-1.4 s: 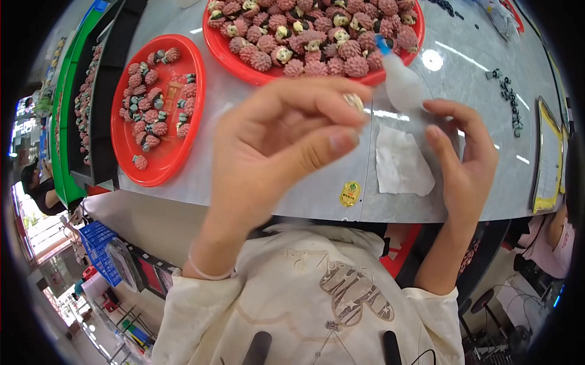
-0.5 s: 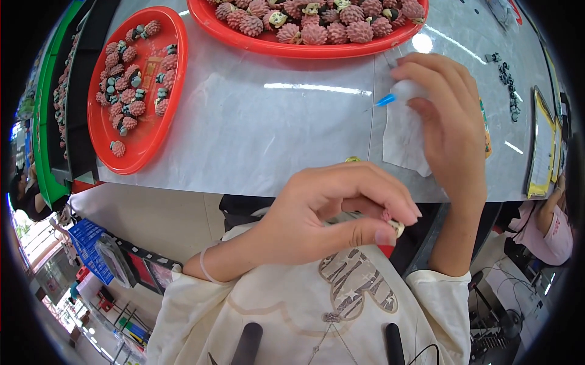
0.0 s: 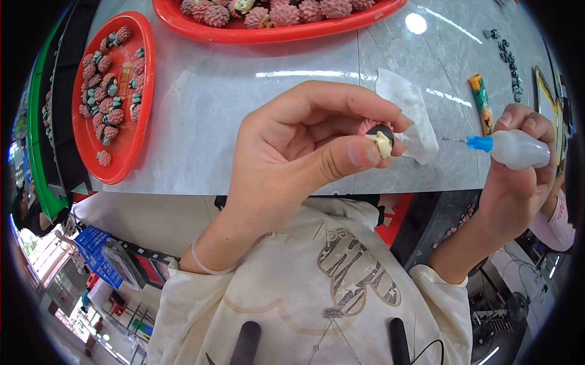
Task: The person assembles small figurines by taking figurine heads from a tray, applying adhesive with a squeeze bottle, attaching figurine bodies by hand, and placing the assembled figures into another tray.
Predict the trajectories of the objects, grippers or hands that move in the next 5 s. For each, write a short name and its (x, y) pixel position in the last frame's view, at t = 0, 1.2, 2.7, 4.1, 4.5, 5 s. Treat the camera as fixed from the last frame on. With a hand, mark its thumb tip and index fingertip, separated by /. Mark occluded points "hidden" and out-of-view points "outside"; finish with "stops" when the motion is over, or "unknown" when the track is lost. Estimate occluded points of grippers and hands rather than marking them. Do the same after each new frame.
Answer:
translucent squeeze bottle with blue needle tip: (515, 149) (514, 114) (456, 63) stops
pink figurine head: (377, 138) (385, 138) (382, 148) (119, 63) hidden hidden
blue-grey figurine body: hidden hidden (473, 160) (112, 76) hidden hidden
left hand: (383, 150)/(377, 106) (383, 134)/(384, 108) (381, 146)/(379, 108) (118, 73)/(120, 44) outside outside
right hand: (519, 177)/(514, 113) (517, 146)/(523, 111) (491, 172)/(476, 136) (479, 211)/(489, 147) (491, 148)/(480, 121) (480, 93)/(482, 69)

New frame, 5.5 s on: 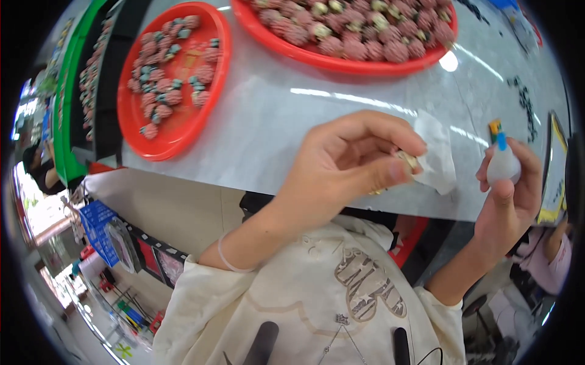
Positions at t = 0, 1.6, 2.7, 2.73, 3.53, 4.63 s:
translucent squeeze bottle with blue needle tip: (503, 165) (517, 158) (481, 119) stops
blue-grey figurine body: hidden hidden (462, 178) (456, 178) (426, 173) hidden
left hand: (408, 167)/(409, 141) (415, 161)/(409, 142) (420, 166)/(411, 137) (419, 166)/(409, 136) (412, 187)/(405, 149) (289, 4)/outside
right hand: (505, 190)/(508, 141) (519, 180)/(527, 154) (472, 191)/(475, 163) (460, 190)/(466, 161) (423, 181)/(443, 170) (516, 173)/(508, 155)

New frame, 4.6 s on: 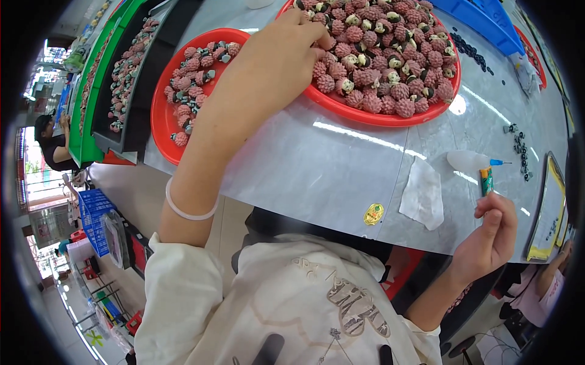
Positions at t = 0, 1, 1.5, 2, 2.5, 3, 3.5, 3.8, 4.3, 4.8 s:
translucent squeeze bottle with blue needle tip: (468, 161) (488, 212) (473, 216) (481, 229) (472, 165) (477, 166) stops
pink figurine head: hidden (397, 188) (402, 198) (402, 197) (396, 202) (399, 205) (407, 205) (408, 208) (406, 206) hidden
blue-grey figurine body: hidden hidden hidden hidden hidden hidden (438, 218) (421, 216) (415, 211) hidden
left hand: (320, 53)/(314, 43) (401, 197)/(401, 171) (401, 197)/(406, 176) (403, 195)/(405, 176) (394, 199)/(392, 184) (398, 204)/(395, 186) (410, 205)/(406, 181) (410, 213)/(405, 185) (411, 224)/(408, 191) (285, 51)/(306, 31)
right hand: (497, 210)/(491, 195) (489, 234)/(499, 191) (490, 235)/(491, 194) (482, 260)/(499, 216) (461, 175)/(477, 157) (523, 175)/(528, 169) (439, 232)/(453, 208) (422, 229)/(441, 210) (415, 216)/(427, 213) (483, 213)/(490, 199)

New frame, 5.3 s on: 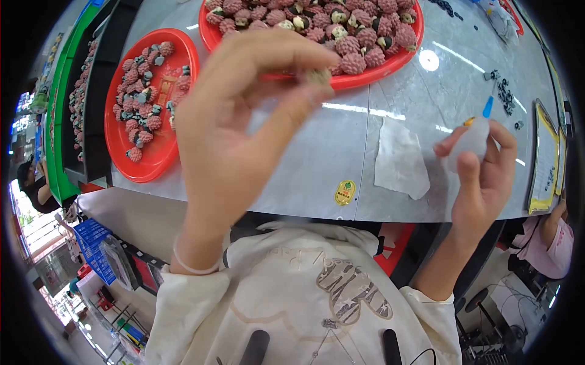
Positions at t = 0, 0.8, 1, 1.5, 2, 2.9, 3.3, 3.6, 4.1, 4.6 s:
translucent squeeze bottle with blue needle tip: (471, 144) (470, 184) (471, 195) (483, 134) (464, 118) stops
pink figurine head: (316, 78) (373, 162) (371, 163) (374, 163) (375, 166) (374, 168) (375, 168) (377, 170) (379, 171) (379, 176)
blue-grey figurine body: hidden hidden hidden hidden hidden (488, 179) (449, 182) (440, 183) (405, 178) (393, 182)
left hand: (319, 91)/(319, 56) (367, 164)/(376, 134) (367, 166)/(376, 138) (372, 168)/(378, 141) (374, 167)/(369, 143) (371, 167)/(372, 143) (371, 167)/(376, 142) (370, 170)/(379, 143) (381, 177)/(376, 144) (380, 193)/(374, 156)
right hand: (469, 154)/(473, 125) (485, 225)/(494, 161) (477, 222)/(495, 172) (489, 149)/(501, 129) (518, 124)/(523, 110) (499, 188)/(492, 162) (462, 188)/(455, 164) (452, 194)/(448, 165) (405, 205)/(427, 172) (390, 191)/(409, 180)

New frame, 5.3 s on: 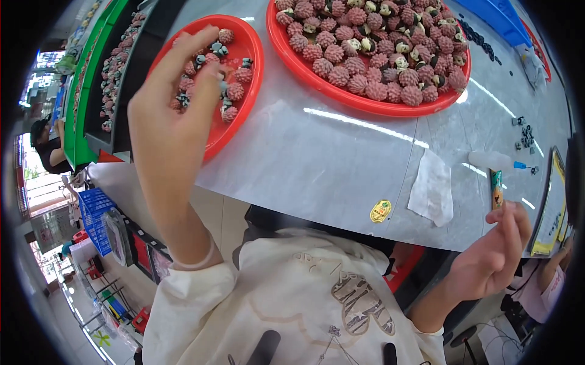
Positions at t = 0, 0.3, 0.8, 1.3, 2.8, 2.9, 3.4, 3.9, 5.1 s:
translucent squeeze bottle with blue needle tip: (491, 162) (491, 162) (487, 159) (510, 222) (467, 155) stops
pink figurine head: hidden hidden (418, 159) (422, 201) (415, 204) (420, 207) (424, 204) (426, 203) hidden
blue-grey figurine body: hidden hidden hidden hidden hidden hidden (520, 197) (449, 214) hidden
left hand: (214, 64)/(220, 33) (330, 18)/outside (422, 167)/(425, 147) (421, 203)/(422, 175) (416, 199)/(415, 188) (425, 202)/(417, 189) (426, 198)/(422, 189) (430, 201)/(425, 178) (268, 36)/(292, 3)
right hand: (498, 264)/(509, 212) (518, 221)/(519, 194) (489, 166)/(497, 143) (512, 235)/(522, 194) (472, 171)/(488, 152) (509, 162)/(520, 151) (529, 204)/(526, 187) (455, 230)/(466, 205) (524, 245)/(524, 200)

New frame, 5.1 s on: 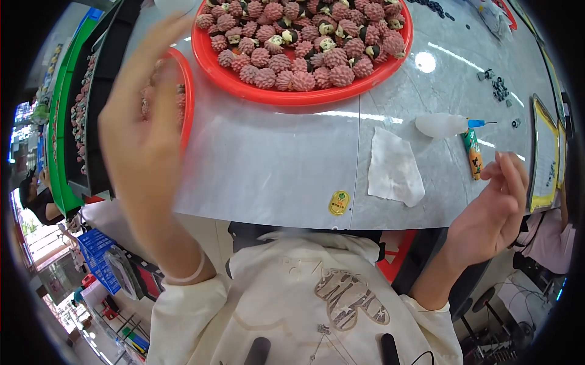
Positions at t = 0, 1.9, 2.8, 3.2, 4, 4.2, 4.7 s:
translucent squeeze bottle with blue needle tip: (442, 125) (458, 170) (486, 158) (455, 126) (449, 125) stops
pink figurine head: hidden (361, 169) (369, 174) (365, 179) (369, 178) stops
blue-grey figurine body: (516, 123) (516, 123) (516, 123) (516, 123) (495, 161) (472, 184) (406, 190)
left hand: (172, 65)/(190, 24) (348, 168)/(364, 141) (365, 174)/(372, 153) (355, 176)/(356, 161) (364, 179)/(365, 160) (368, 178)/(369, 154) (374, 188)/(369, 149)
right hand: (515, 209)/(506, 157) (495, 184)/(471, 137) (499, 189)/(504, 146) (439, 142)/(455, 116) (502, 172)/(502, 151) (481, 196)/(479, 169) (408, 210)/(423, 176)

